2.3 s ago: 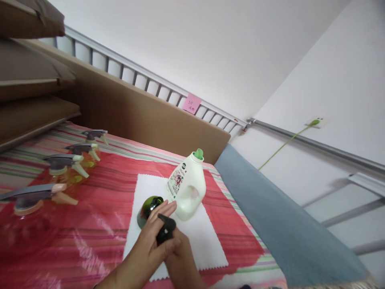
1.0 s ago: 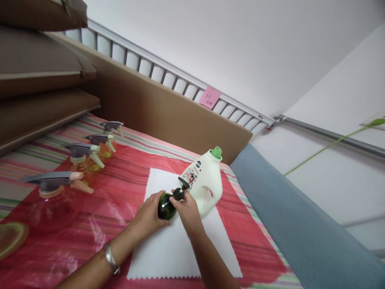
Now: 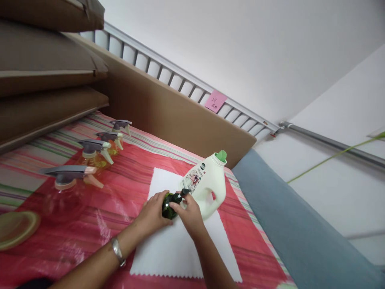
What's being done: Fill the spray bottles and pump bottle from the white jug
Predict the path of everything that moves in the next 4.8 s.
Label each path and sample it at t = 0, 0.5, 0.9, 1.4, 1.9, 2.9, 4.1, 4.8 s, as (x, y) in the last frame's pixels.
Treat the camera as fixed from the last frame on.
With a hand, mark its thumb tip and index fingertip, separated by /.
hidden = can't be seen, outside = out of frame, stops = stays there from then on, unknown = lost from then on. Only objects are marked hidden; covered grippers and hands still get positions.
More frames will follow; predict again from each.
dark green pump bottle: (169, 206) (171, 207) (169, 207) (170, 207) (169, 208) (169, 207) (190, 238) (188, 235)
black pump head: (181, 195) (183, 196) (181, 197) (182, 197) (181, 195) (182, 194) (200, 218) (202, 214)
left hand: (170, 222)/(170, 191) (171, 221)/(170, 191) (170, 222)/(171, 192) (170, 222)/(170, 192) (169, 221)/(169, 192) (170, 220)/(168, 192) (187, 253)/(186, 216) (187, 249)/(187, 212)
right hand: (174, 203)/(177, 191) (176, 201)/(177, 192) (174, 203)/(178, 194) (176, 204)/(178, 192) (173, 202)/(178, 193) (172, 199)/(177, 197) (208, 247)/(205, 220) (200, 227)/(200, 208)

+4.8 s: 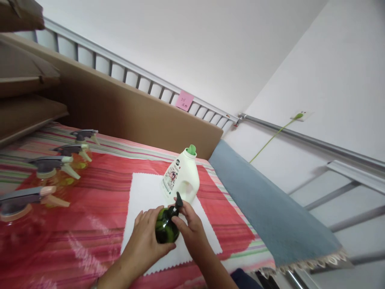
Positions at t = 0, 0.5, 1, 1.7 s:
dark green pump bottle: (166, 227) (160, 219) (162, 223) (158, 217)
black pump head: (176, 206) (174, 202) (171, 200) (170, 199)
left hand: (168, 241)/(165, 208) (165, 228)/(158, 202) (164, 232)/(160, 205) (161, 223)/(154, 200)
right hand: (175, 217)/(174, 201) (168, 209)/(176, 197) (170, 211)/(167, 199) (167, 210)/(166, 202)

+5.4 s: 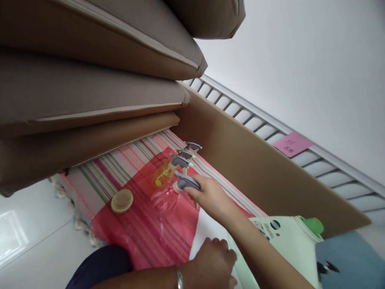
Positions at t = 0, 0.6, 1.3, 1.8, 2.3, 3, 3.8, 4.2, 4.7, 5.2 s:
clear pink spray bottle: (165, 198) (281, 265) (246, 239) (256, 248) (254, 244) (254, 245) (258, 259) (251, 250) (260, 264) (264, 279)
grey and pink trigger spray head: (188, 182) outside (306, 272) outside outside (316, 288) outside (322, 288) outside outside
left hand: (241, 288)/(246, 264) (258, 273)/(240, 220) (238, 224)/(228, 208) (241, 227)/(232, 211) (243, 237)/(231, 207) (244, 237)/(232, 209) (243, 234)/(235, 223) (238, 232)/(230, 215) (243, 232)/(236, 229) (235, 232)/(238, 251)
right hand: (187, 187)/(187, 191) outside outside/(332, 275) outside/(378, 280) outside/(332, 273) outside/(345, 286) outside outside/(352, 288) outside outside

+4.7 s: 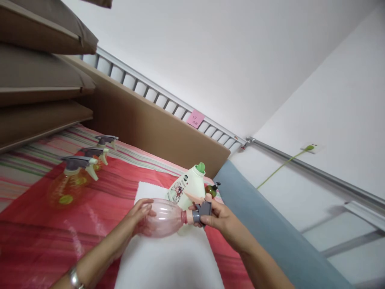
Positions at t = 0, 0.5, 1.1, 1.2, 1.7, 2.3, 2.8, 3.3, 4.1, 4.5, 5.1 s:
clear pink spray bottle: (162, 218) (164, 227) (163, 219) (163, 220) (162, 240) (148, 238) (147, 244) (145, 242) (151, 229) (153, 223) (181, 232)
grey and pink trigger spray head: (201, 212) (204, 226) (200, 220) (199, 221) (190, 227) (149, 197) (154, 200) (146, 198) (134, 185) (124, 181) (113, 185)
left hand: (151, 202)/(153, 201) (150, 205)/(158, 217) (150, 203)/(153, 201) (149, 203)/(155, 204) (157, 217)/(155, 209) (153, 210)/(155, 202) (156, 215)/(156, 205) (153, 209)/(153, 205) (138, 195)/(144, 189) (130, 187)/(134, 182) (130, 189)/(130, 180)
right hand: (201, 217)/(194, 207) (214, 234)/(197, 230) (196, 224)/(192, 218) (199, 223)/(191, 223) (191, 227)/(180, 234) (152, 253)/(166, 210) (142, 262)/(156, 209) (141, 257)/(154, 209) (173, 221)/(150, 222) (159, 243)/(172, 212) (193, 242)/(188, 227)

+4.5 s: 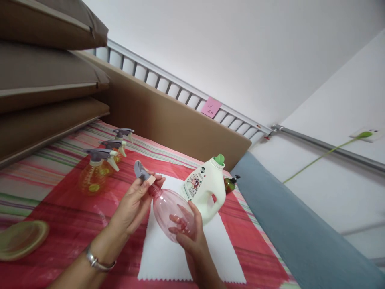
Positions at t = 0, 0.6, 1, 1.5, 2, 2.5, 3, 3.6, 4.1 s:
clear pink spray bottle: (173, 214) (201, 223) (181, 210) (180, 216) (174, 214) stops
grey and pink trigger spray head: (143, 173) (133, 176) (157, 192) (165, 202) (157, 193) (155, 191) (153, 189) (153, 187) (155, 186)
white jug with green spout: (205, 189) (205, 189) (205, 189) (205, 189) (205, 189) (205, 189) (207, 189) (233, 221) (250, 254)
left hand: (149, 178)/(152, 174) (149, 180)/(148, 171) (171, 196)/(172, 185) (178, 208)/(179, 194) (168, 199)/(165, 200) (163, 197)/(157, 201) (164, 194)/(157, 197) (162, 192)/(158, 196) (162, 191)/(162, 192)
right hand: (180, 233)/(191, 204) (214, 234)/(206, 218) (189, 224)/(187, 203) (170, 231)/(183, 203) (166, 225)/(180, 204) (219, 215)/(222, 207) (213, 192)/(216, 196) (246, 209)/(245, 210) (253, 233)/(250, 225)

